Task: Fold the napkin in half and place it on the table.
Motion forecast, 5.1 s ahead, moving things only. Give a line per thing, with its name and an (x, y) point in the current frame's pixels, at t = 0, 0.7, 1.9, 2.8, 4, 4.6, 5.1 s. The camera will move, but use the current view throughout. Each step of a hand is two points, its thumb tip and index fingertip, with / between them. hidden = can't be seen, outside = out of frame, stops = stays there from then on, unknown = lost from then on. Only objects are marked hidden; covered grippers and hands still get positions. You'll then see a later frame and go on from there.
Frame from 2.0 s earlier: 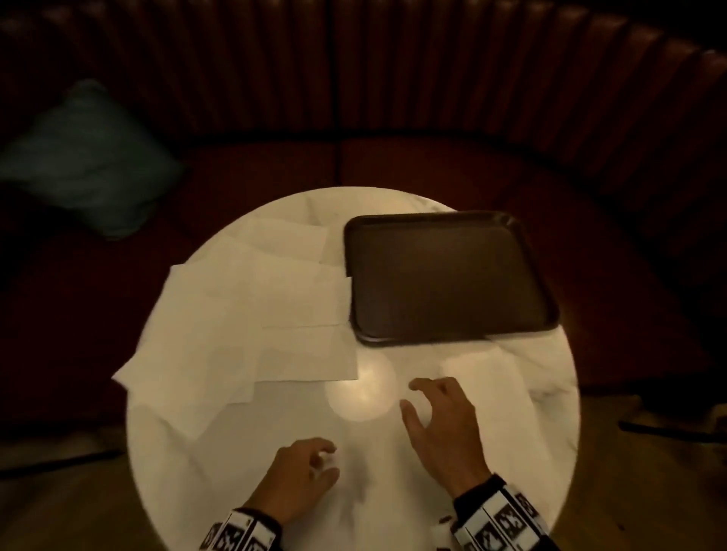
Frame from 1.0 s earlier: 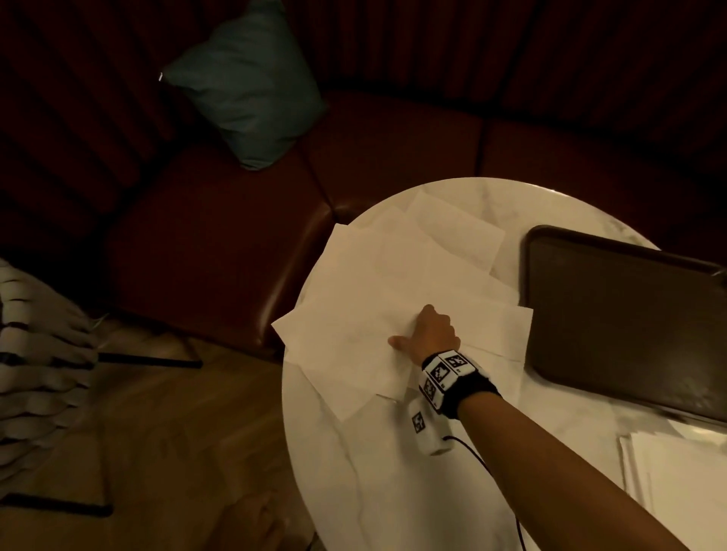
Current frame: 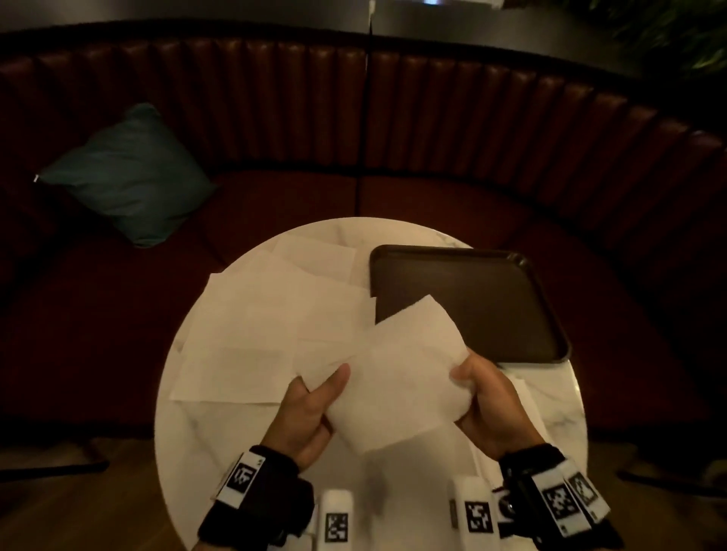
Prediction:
white paper napkin: (392, 375) (456, 389) (519, 452) (537, 438) (499, 420) stops
left hand: (351, 364)/(355, 356) (395, 357)/(399, 346) (444, 382)/(442, 374) (495, 457)/(470, 481) (444, 443)/(420, 432) (222, 513)/(217, 518) (200, 482)/(199, 480)
right hand: (442, 371)/(421, 340) (519, 376)/(504, 357) (591, 463)/(586, 460) (561, 471)/(576, 466) (520, 402)/(549, 386) (261, 357)/(309, 338) (274, 351)/(282, 353)

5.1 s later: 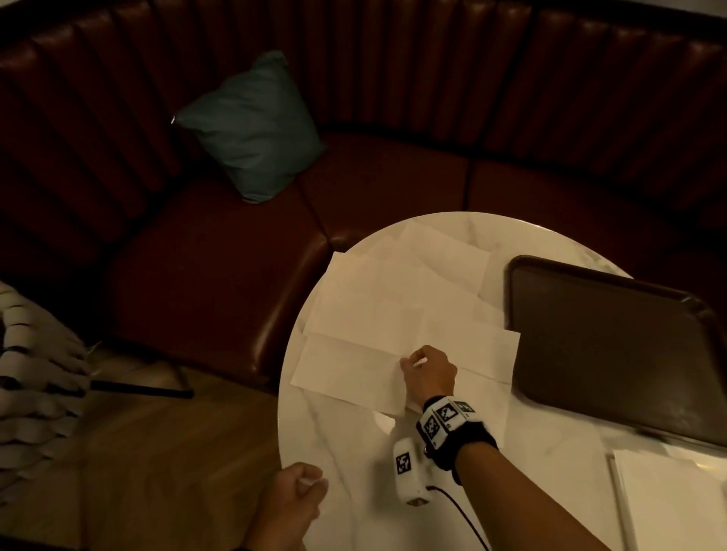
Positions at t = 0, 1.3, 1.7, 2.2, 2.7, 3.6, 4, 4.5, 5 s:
white paper napkin: (358, 364) (720, 530) outside outside outside outside (692, 532) stops
white paper napkin: (477, 375) (477, 375) (477, 375) (477, 375) (477, 375) (477, 375) (477, 375) (477, 375) (450, 373)
left hand: (323, 483)/(323, 482) (680, 531)/(637, 454) (626, 459)/(688, 504) (629, 457)/(697, 510) (709, 486)/(693, 443) outside outside/(715, 520) (399, 496)/(389, 457) (328, 471)/(326, 441)
right hand: (404, 359)/(411, 363) outside outside outside outside outside outside (490, 387)/(512, 380) (502, 363)/(515, 357)

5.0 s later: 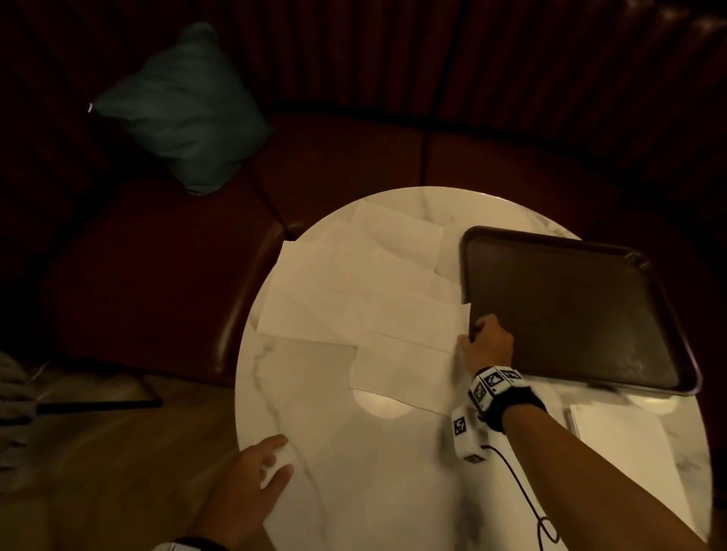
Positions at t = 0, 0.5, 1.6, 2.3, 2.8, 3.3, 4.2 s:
white paper napkin: (411, 352) (438, 343) outside outside (646, 505) (630, 488) (630, 488)
left hand: (291, 469)/(288, 439) (319, 434)/(313, 405) (663, 480)/(665, 449) (671, 452)/(689, 451) (606, 434)/(620, 437) (596, 443)/(606, 416) unknown
right hand: (461, 337)/(473, 329) (474, 316)/(478, 327) outside outside outside outside/(665, 532) unknown

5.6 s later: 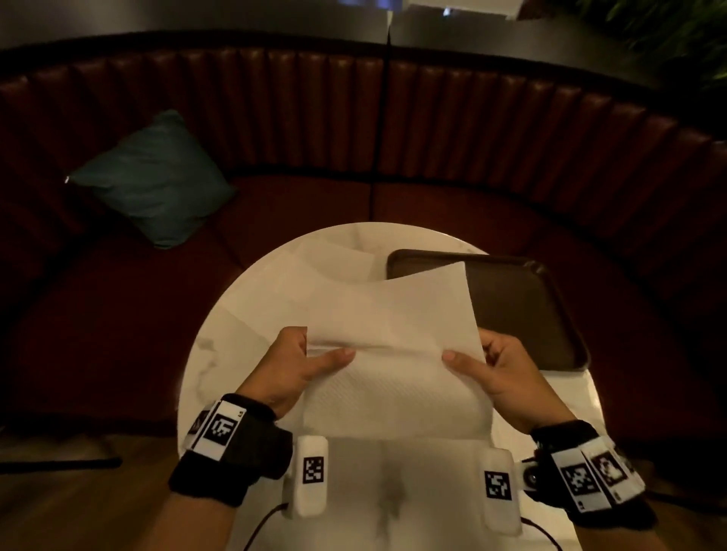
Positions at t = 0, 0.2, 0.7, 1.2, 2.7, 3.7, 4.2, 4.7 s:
white paper napkin: (394, 354) (431, 358) (481, 396) (518, 464) hidden (539, 505) stops
white paper napkin: (341, 322) (341, 322) (341, 322) (341, 322) (341, 322) (380, 354) (466, 367) (521, 383)
left hand: (351, 352)/(353, 336) (392, 355)/(397, 338) (426, 358)/(448, 380) (518, 407)/(509, 403) unknown
right hand: (444, 353)/(433, 336) (507, 363)/(492, 349) (570, 385)/(586, 404) (605, 513)/(616, 514) unknown

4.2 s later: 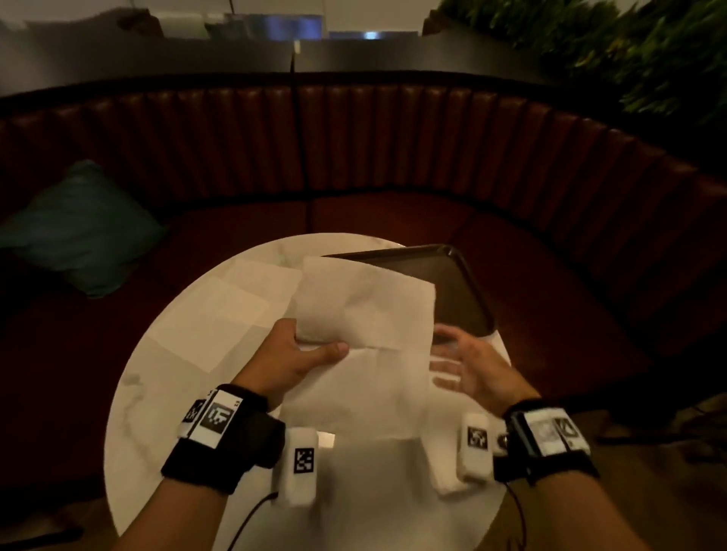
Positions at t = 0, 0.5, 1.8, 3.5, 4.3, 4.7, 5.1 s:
white paper napkin: (361, 347) (406, 350) (435, 416) hidden (438, 379) stops
white paper napkin: (208, 322) (208, 322) (208, 322) (208, 322) (218, 323) (267, 368) (315, 397)
left hand: (352, 349)/(340, 329) (375, 332)/(380, 318) (402, 345)/(406, 354) unknown
right hand: (446, 337)/(426, 326) (474, 360)/(464, 348) (506, 428)/(504, 430) (214, 321)/(244, 305) (238, 300)/(239, 301) (297, 353)/(297, 343) (341, 375)/(339, 372)

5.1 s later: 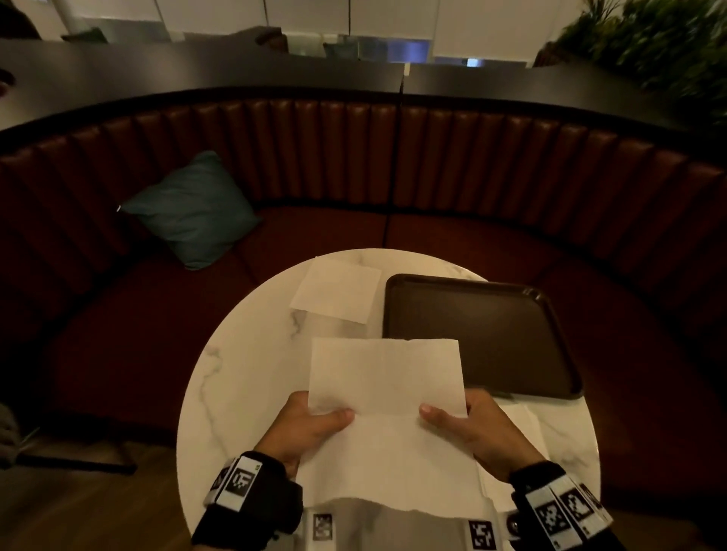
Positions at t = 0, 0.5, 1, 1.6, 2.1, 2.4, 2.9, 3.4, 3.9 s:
white paper napkin: (389, 420) (421, 459) (424, 465) (447, 469) (461, 467) (467, 472) (535, 492) (519, 475) (519, 475)
left hand: (357, 414)/(352, 400) (356, 424)/(365, 424) (355, 402)/(363, 398) (383, 398)/(396, 398) (408, 410)/(407, 400) (423, 405)/(429, 389) (506, 426)/(519, 420) (450, 430)/(450, 397) (209, 484)/(212, 465)
right hand: (422, 406)/(417, 401) (463, 436)/(468, 435) (492, 460)/(494, 466) (535, 501)/(519, 494) (519, 495)/(517, 485) (514, 516)/(518, 497) outside/(568, 545) (525, 479)/(547, 460) (308, 328)/(329, 301)

